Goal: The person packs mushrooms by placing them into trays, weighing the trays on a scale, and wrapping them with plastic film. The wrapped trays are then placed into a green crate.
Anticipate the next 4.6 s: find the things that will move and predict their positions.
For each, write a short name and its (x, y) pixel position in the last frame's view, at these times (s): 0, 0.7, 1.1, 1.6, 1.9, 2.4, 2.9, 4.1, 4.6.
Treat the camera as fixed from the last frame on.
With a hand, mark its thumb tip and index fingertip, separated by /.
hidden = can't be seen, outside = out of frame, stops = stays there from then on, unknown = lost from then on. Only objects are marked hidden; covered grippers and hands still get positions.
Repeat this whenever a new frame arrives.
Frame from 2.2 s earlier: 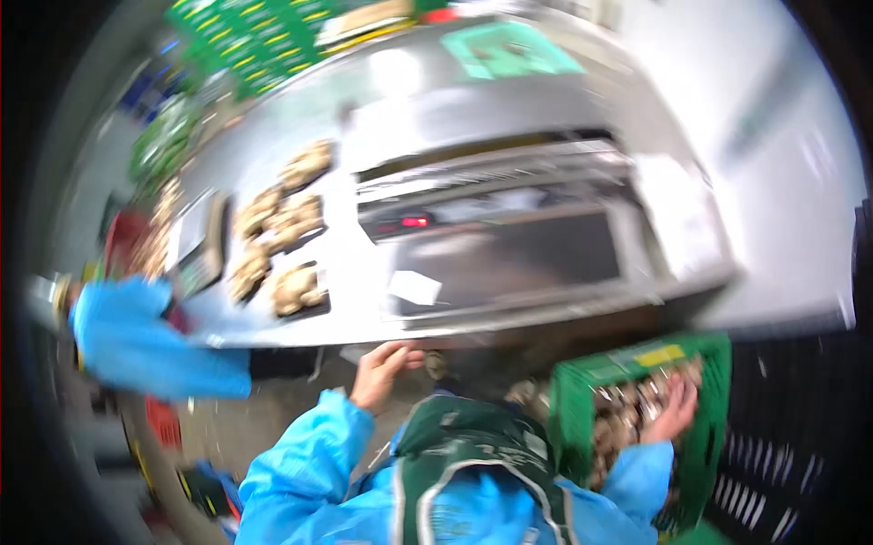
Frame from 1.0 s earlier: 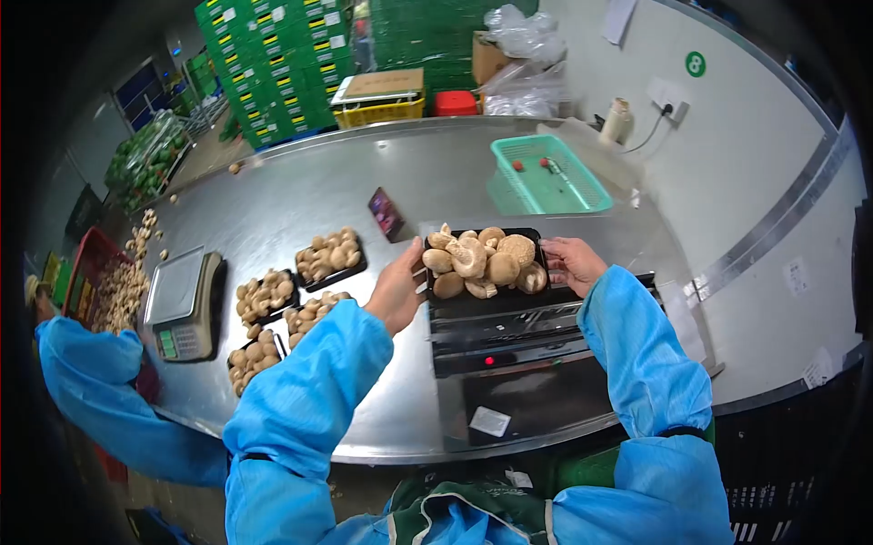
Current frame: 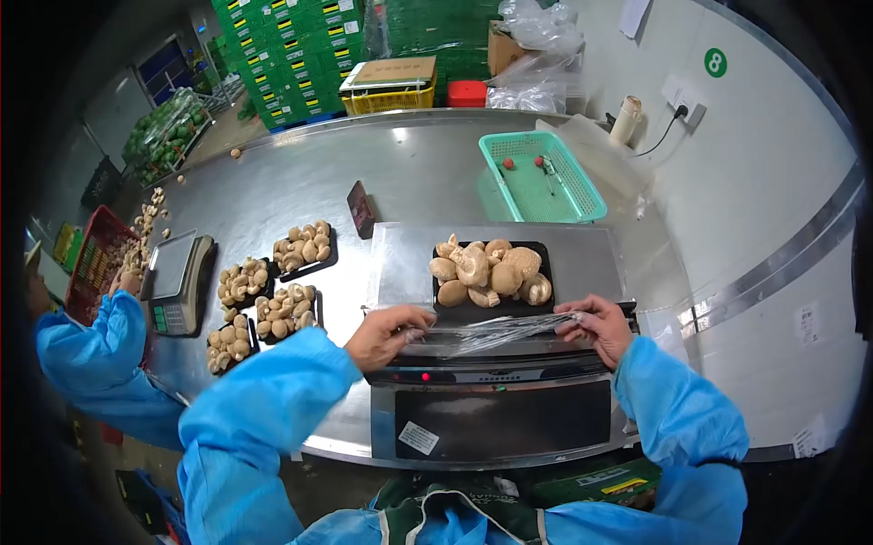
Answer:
black tray of mushrooms: (491, 275) (491, 275) (491, 279) (474, 433) (475, 419) (475, 453) (486, 488) outside outside
clear plastic wrapping film: (494, 331) (490, 232) (491, 279) (475, 425) (475, 412) (478, 444) (486, 482) hidden hidden
left hand: (414, 337)/(421, 336) (410, 223)/(452, 205) (435, 258)/(448, 248) (418, 418)/(429, 419) (405, 412)/(413, 413) (394, 417)/(389, 421) (460, 453)/(471, 443) outside outside
right hand: (577, 323)/(574, 315) (563, 236)/(543, 210) (553, 259)/(541, 248) (557, 409)/(543, 416) (552, 401)/(546, 409) (574, 458)/(570, 463) (528, 488)/(511, 487) outside outside

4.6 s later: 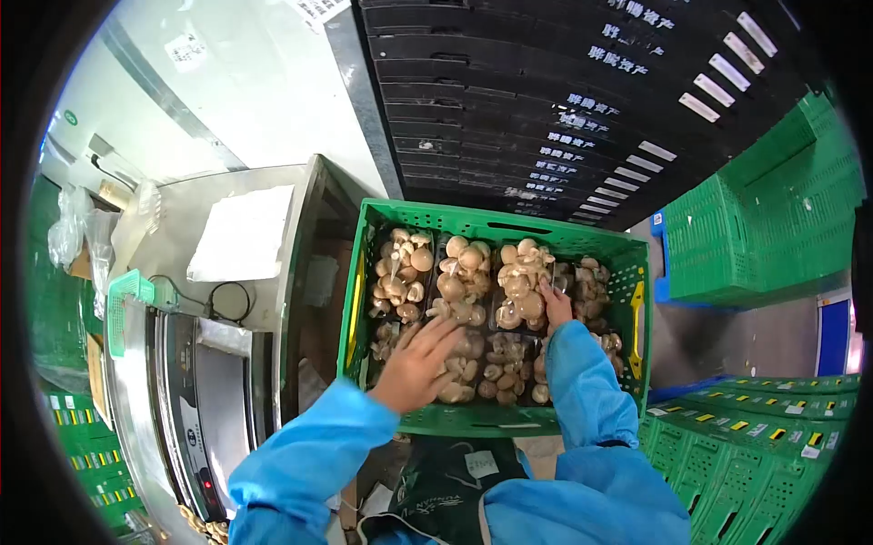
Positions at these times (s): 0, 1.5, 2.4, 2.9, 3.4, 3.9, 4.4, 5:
black tray of mushrooms: hidden outside outside outside (153, 485) (148, 427) stops
clear plastic wrapping film: hidden hidden hidden (181, 450) (181, 450) (181, 450) (176, 445) (110, 413)
left hand: (452, 374)/(458, 331) outside outside outside (153, 516)/(152, 504) (151, 489)/(152, 479) (183, 499)/(175, 484) (119, 465)/(105, 444)
right hand: (542, 279)/(539, 285) (165, 516)/(165, 525) (225, 540)/(227, 530) outside/(248, 543) (139, 460)/(139, 457) (130, 374)/(130, 373) (147, 399)/(144, 404) (98, 366)/(93, 385)

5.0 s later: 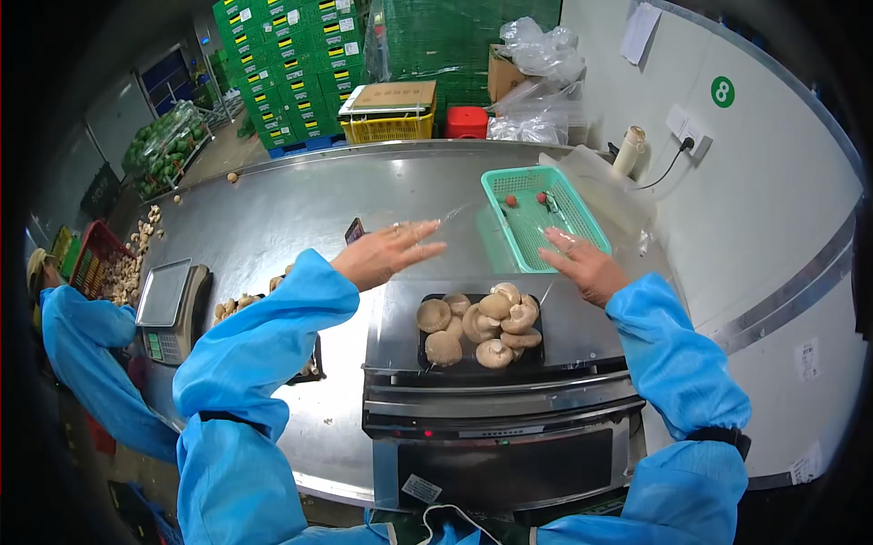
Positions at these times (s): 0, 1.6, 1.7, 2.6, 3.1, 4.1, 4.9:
black tray of mushrooms: (480, 330) (475, 485) (475, 500) outside outside outside outside
clear plastic wrapping film: (488, 259) (477, 476) (478, 494) outside outside hidden hidden
left hand: (395, 255)/(437, 242) (397, 479)/(397, 487) (392, 492)/(390, 500) outside outside outside outside
right hand: (576, 267)/(549, 251) (567, 478)/(560, 486) (574, 498)/(567, 506) outside outside outside outside

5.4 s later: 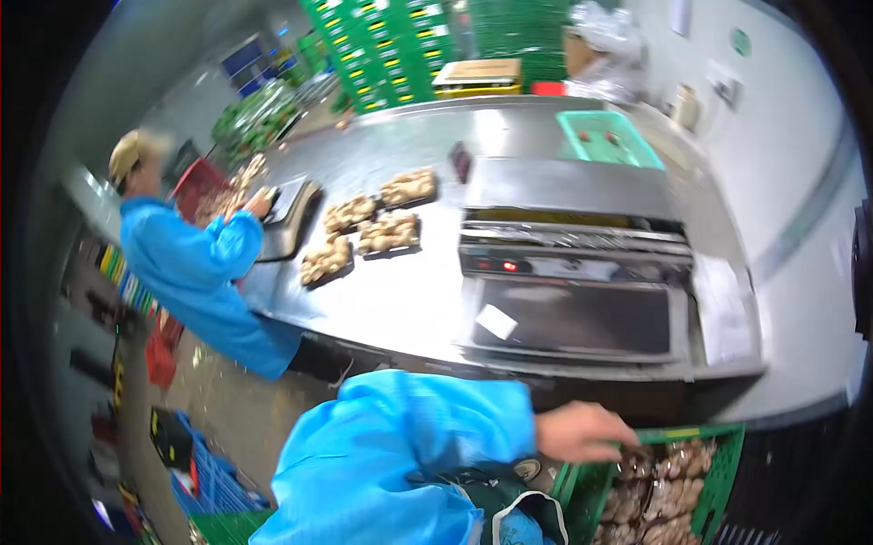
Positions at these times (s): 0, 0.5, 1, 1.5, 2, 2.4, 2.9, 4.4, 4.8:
black tray of mushrooms: (389, 233) (388, 233) (387, 221) (529, 173) (551, 177) (551, 177) (551, 177) (542, 312) (546, 302)
clear plastic wrapping film: hidden (536, 228) (536, 228) (536, 228) (556, 225) (552, 228) (558, 179) (543, 309) (547, 302)
left hand: (613, 457)/(634, 441) (354, 223)/(349, 228) (353, 202)/(359, 213) (484, 140)/(494, 153) (461, 210)/(478, 196) (471, 213)/(494, 214) (466, 167)/(466, 170) (484, 286)/(497, 296) (484, 291)/(486, 300)
right hand: (696, 541)/(697, 536) (408, 229)/(430, 221) (402, 216)/(420, 199) (566, 173)/(578, 164) (657, 233)/(637, 218) (630, 235)/(623, 228) (667, 194)/(666, 196) (611, 308)/(603, 307) (611, 299)/(607, 306)

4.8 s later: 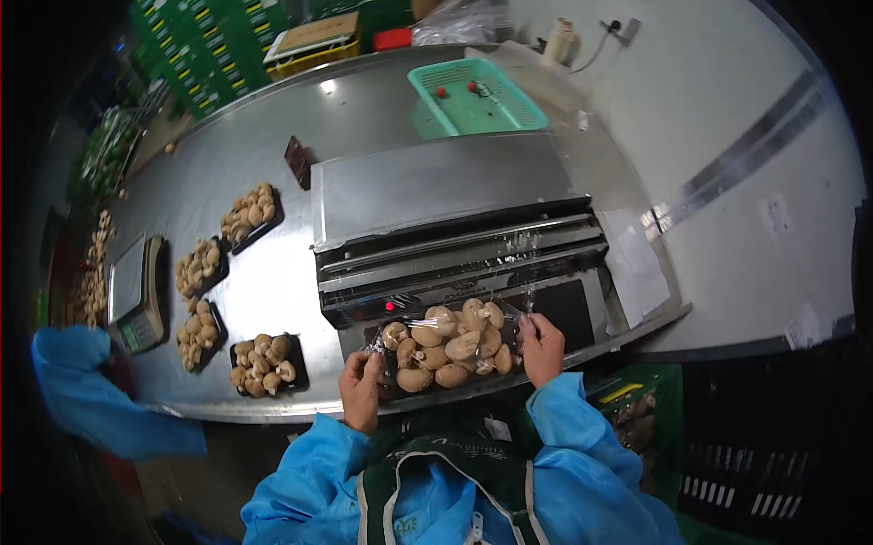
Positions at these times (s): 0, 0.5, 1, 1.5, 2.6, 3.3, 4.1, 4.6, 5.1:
black tray of mushrooms: (447, 346) (466, 391) (439, 454) (412, 523) (658, 541) (646, 517) (647, 519) hidden hidden
clear plastic wrapping film: (447, 341) (468, 383) (441, 446) (410, 517) hidden hidden hidden hidden (398, 270)
left hand: (373, 356)/(379, 361) (395, 351)/(387, 350) (381, 411)/(404, 413) (398, 516)/(432, 511) (654, 515)/(662, 508) (615, 505)/(630, 508) (624, 522)/(654, 511) (579, 486)/(592, 462) (222, 365)/(230, 360)
right hand: (521, 320)/(517, 324) (545, 393)/(535, 401) (466, 472)/(461, 460) (442, 499)/(426, 447) outside (634, 535)/(632, 527) (634, 538)/(637, 540) (638, 473)/(636, 458) (277, 370)/(296, 337)

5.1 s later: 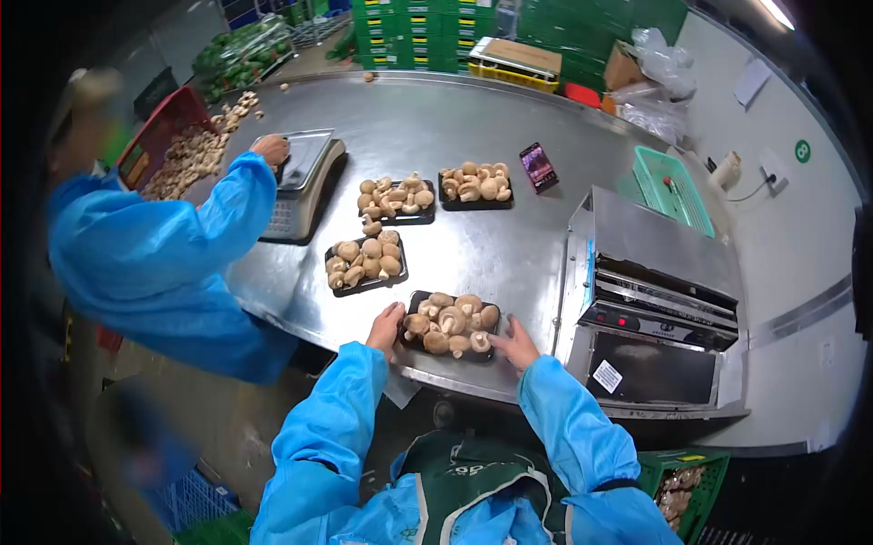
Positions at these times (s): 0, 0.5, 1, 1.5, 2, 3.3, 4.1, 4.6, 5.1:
black tray of mushrooms: (452, 324) (516, 276) (672, 238) (674, 243) (674, 243) (650, 369) (639, 403) (620, 402) (652, 466)
clear plastic wrapping film: (662, 300) (662, 300) (662, 300) (678, 296) (683, 281) (646, 365) (638, 397) (619, 398) (633, 448)
left hand: (402, 304)/(400, 303) (467, 240)/(477, 242) (654, 199)/(652, 209) (619, 268)/(637, 258) (640, 267)/(645, 269) (610, 342)/(614, 351) (603, 351)/(597, 363) (623, 349)/(618, 348) (617, 400)/(615, 405)
right hand: (488, 336)/(508, 314) (570, 286)/(572, 267) (705, 242)/(697, 236) (723, 316)/(716, 298) (725, 294)/(722, 293) (687, 353)/(680, 358) (679, 421)/(672, 426) (636, 415)/(631, 410) (684, 446)/(644, 442)

